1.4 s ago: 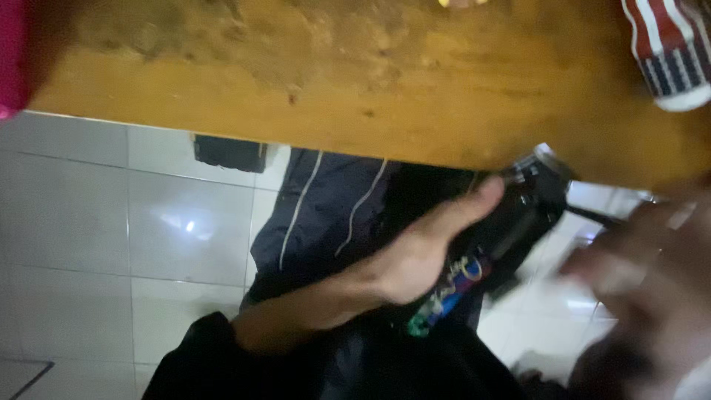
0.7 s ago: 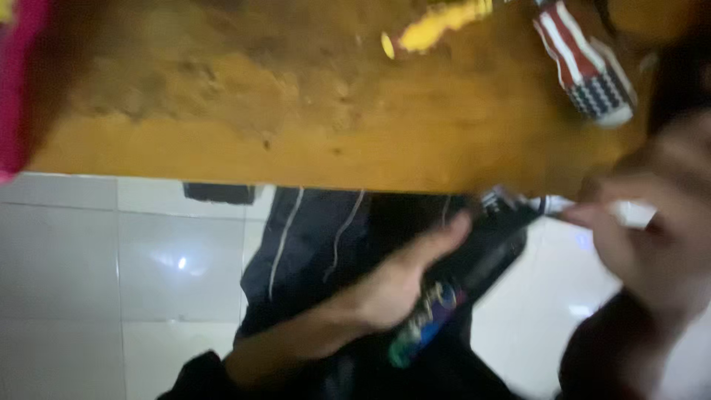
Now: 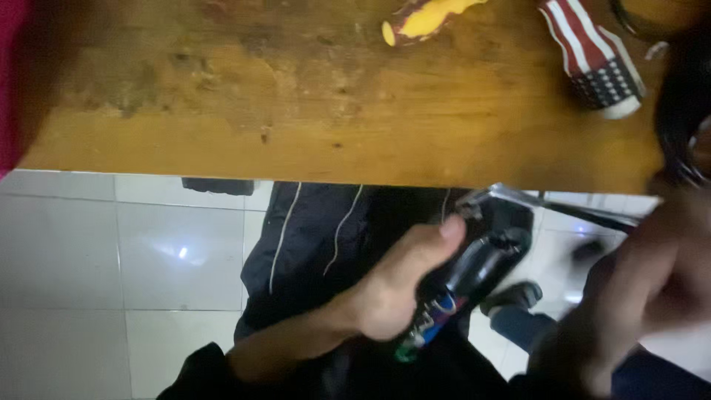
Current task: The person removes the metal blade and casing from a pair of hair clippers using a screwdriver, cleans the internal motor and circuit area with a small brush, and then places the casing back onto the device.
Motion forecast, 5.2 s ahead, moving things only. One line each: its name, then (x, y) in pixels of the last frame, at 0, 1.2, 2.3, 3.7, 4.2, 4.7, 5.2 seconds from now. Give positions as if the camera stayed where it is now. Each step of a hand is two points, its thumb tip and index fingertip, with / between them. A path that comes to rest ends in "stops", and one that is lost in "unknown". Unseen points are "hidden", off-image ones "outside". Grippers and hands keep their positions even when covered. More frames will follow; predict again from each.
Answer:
black hair clipper with open casing: (469, 272) (474, 300) (472, 308) (459, 294) (487, 333) (478, 293) (482, 266)
small black cleaning brush: (594, 249) (513, 309) (514, 337) (574, 250) (610, 329) (642, 367) (672, 361)
left hand: (456, 225)/(502, 274) (456, 245)/(484, 273) (449, 228)/(503, 272) (448, 247)/(477, 291) (482, 286)/(503, 323) (496, 239)/(490, 281) (506, 200)/(518, 243)
right hand: (565, 243)/(569, 248) (568, 272)/(564, 289) (586, 295)/(580, 323) (625, 255)/(640, 252) (666, 335)/(649, 333) (706, 382)/(663, 385) outside/(676, 369)

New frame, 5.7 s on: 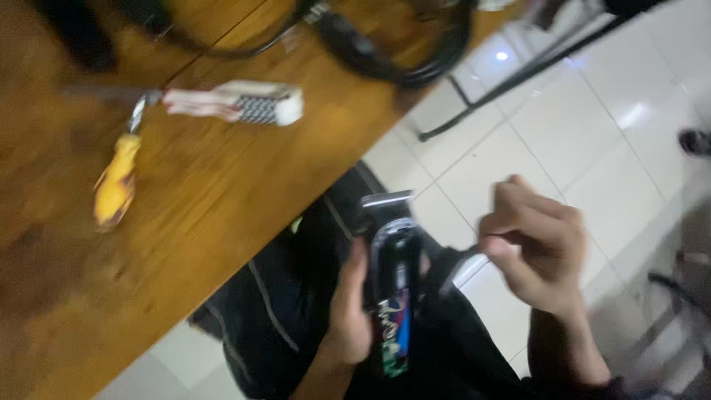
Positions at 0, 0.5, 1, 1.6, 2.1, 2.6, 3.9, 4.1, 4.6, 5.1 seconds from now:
black hair clipper with open casing: (393, 283) (307, 333) (272, 375) (327, 330) (351, 308) (353, 317) (301, 288) (287, 307) (334, 302) (312, 289)
small black cleaning brush: (455, 263) (375, 252) (363, 248) (158, 397) (287, 289) hidden (246, 344) (267, 375) (282, 333) (226, 229)
left hand: (352, 242)/(410, 246) (254, 322)/(318, 318) (217, 376)/(291, 345) (270, 303)/(339, 290) (312, 282)/(364, 263) (306, 282)/(373, 278) (246, 258)/(319, 243) (225, 268)/(299, 244) (253, 261)/(318, 230) (253, 271)/(329, 242)
right hand: (484, 241)/(487, 242) (434, 191)/(440, 192) (414, 174)/(419, 163) (307, 293)/(321, 255) (376, 243)/(398, 234) (365, 311)/(375, 260) (338, 261)/(364, 198) (346, 276)/(381, 227) (347, 171)/(385, 180) (351, 215)/(390, 212)

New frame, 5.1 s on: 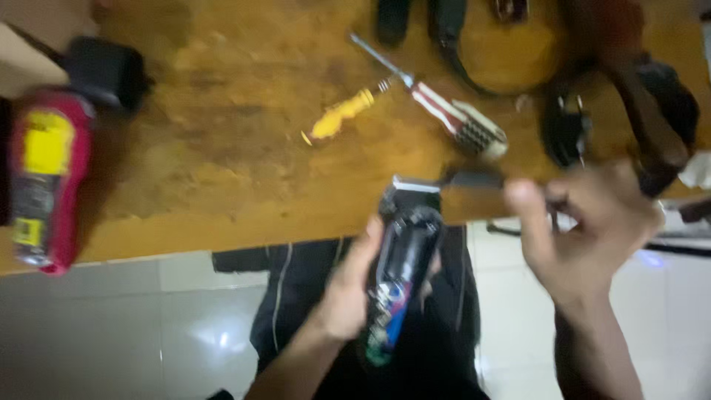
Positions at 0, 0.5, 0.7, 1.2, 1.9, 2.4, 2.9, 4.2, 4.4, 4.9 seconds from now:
black hair clipper with open casing: (400, 267) (323, 247) (294, 244) (272, 240) (287, 183) (344, 253) (383, 259) (393, 275) (395, 287) (392, 273)
small black cleaning brush: (489, 180) (511, 97) (490, 79) (467, 99) stops
large wooden-handled brush: (622, 72) (622, 72) (622, 72) (598, 26) (429, 284) (437, 190) (450, 264) (471, 229) (473, 240) (461, 255)
left hand: (369, 221)/(431, 239) (273, 206)/(354, 235) (236, 203)/(321, 225) (214, 201)/(301, 214) (226, 163)/(296, 154) (303, 206)/(363, 217) (357, 210)/(406, 220) (365, 240)/(409, 240) (352, 261)/(401, 249) (368, 224)/(420, 244)
right hand: (495, 230)/(517, 248) (575, 146)/(564, 134) (535, 119)/(528, 106) (613, 69)/(635, 52) (443, 282)/(442, 274) (474, 257)/(482, 270) (518, 284)/(526, 283) (518, 293)/(521, 287) (518, 301)/(522, 299) (519, 304)/(529, 289)

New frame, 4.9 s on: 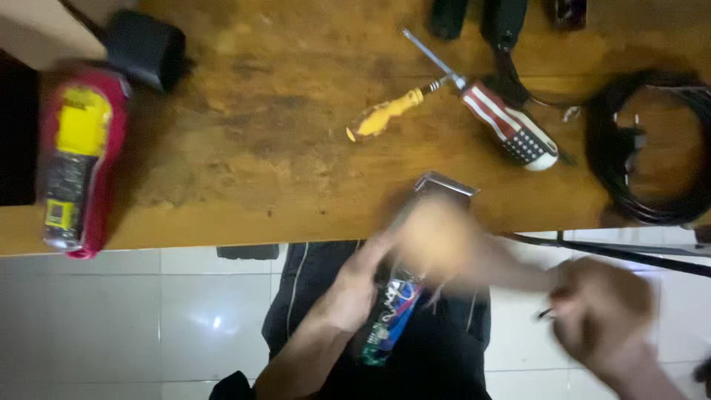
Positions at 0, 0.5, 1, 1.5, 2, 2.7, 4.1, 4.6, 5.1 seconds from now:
black hair clipper with open casing: (413, 272) (413, 248) (431, 249) (436, 242) (428, 280) (427, 289) (414, 275) (397, 281) (391, 283)
large wooden-handled brush: (483, 258) (416, 325) (447, 368) (456, 376) (483, 294) (451, 348) (550, 175) (501, 232) (527, 246)
left hand: (392, 221)/(442, 245) (382, 229)/(434, 252) (391, 204)/(447, 230) (403, 193)/(456, 224) (399, 226)/(456, 253) (398, 234)/(433, 242) (380, 226)/(419, 216) (376, 225)/(419, 235) (379, 220)/(427, 229)
right hand: (537, 310)/(545, 296) (533, 324)/(539, 329) (524, 329)/(549, 330) (542, 328)/(564, 331) (537, 308)/(552, 311) (523, 324)/(546, 312) (563, 253)/(575, 274) (560, 267)/(569, 272) (587, 260)/(583, 256)

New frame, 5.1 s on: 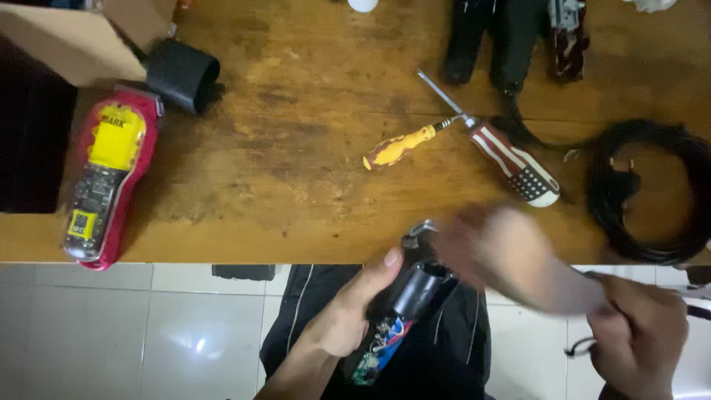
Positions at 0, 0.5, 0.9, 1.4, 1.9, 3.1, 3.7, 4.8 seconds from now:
black hair clipper with open casing: (405, 306) (411, 300) (417, 298) (414, 318) (425, 304) (428, 292) (433, 297) (415, 378)
large wooden-handled brush: (535, 272) (490, 349) (481, 323) (554, 269) (486, 380) (425, 379) (472, 394) outside
left hand: (396, 243)/(439, 252) (388, 243)/(428, 256) (396, 247)/(433, 257) (391, 260)/(430, 258) (401, 245)/(442, 257) (401, 240)/(440, 262) (412, 250)/(449, 269) (401, 307)/(446, 337)
right hand: (596, 287)/(591, 283) (559, 322)/(576, 317) (547, 321)/(570, 314) (585, 302)/(599, 316) (544, 334)/(565, 345) (523, 331)/(547, 323) (517, 366)/(551, 355) outside

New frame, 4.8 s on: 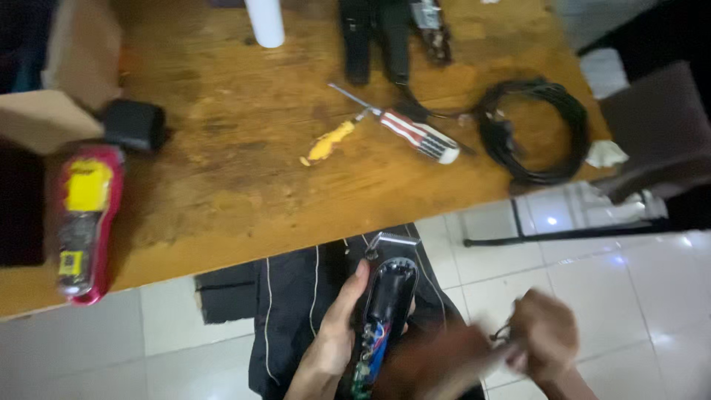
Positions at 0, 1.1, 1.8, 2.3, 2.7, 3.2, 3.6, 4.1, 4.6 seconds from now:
black hair clipper with open casing: (383, 313) (271, 221) (262, 221) (269, 213) (247, 211) (270, 152) (260, 162) (254, 153) (260, 164)
large wooden-handled brush: (455, 369) outside outside outside stops
left hand: (357, 261)/(402, 278) (246, 206)/(265, 203) (240, 212)/(249, 206) (253, 207)/(256, 200) (224, 203)/(235, 197) (252, 138)/(268, 148) (238, 141)/(257, 147) (232, 131)/(254, 147) (233, 139)/(242, 142)
right hand: (504, 313)/(509, 315) (583, 57)/(590, 59) (504, 21)/outside (409, 32)/outside (380, 80)/(386, 53) (383, 145)/(383, 139) (423, 121)/(410, 133) (261, 75)/(249, 95) (189, 34)/(186, 65)

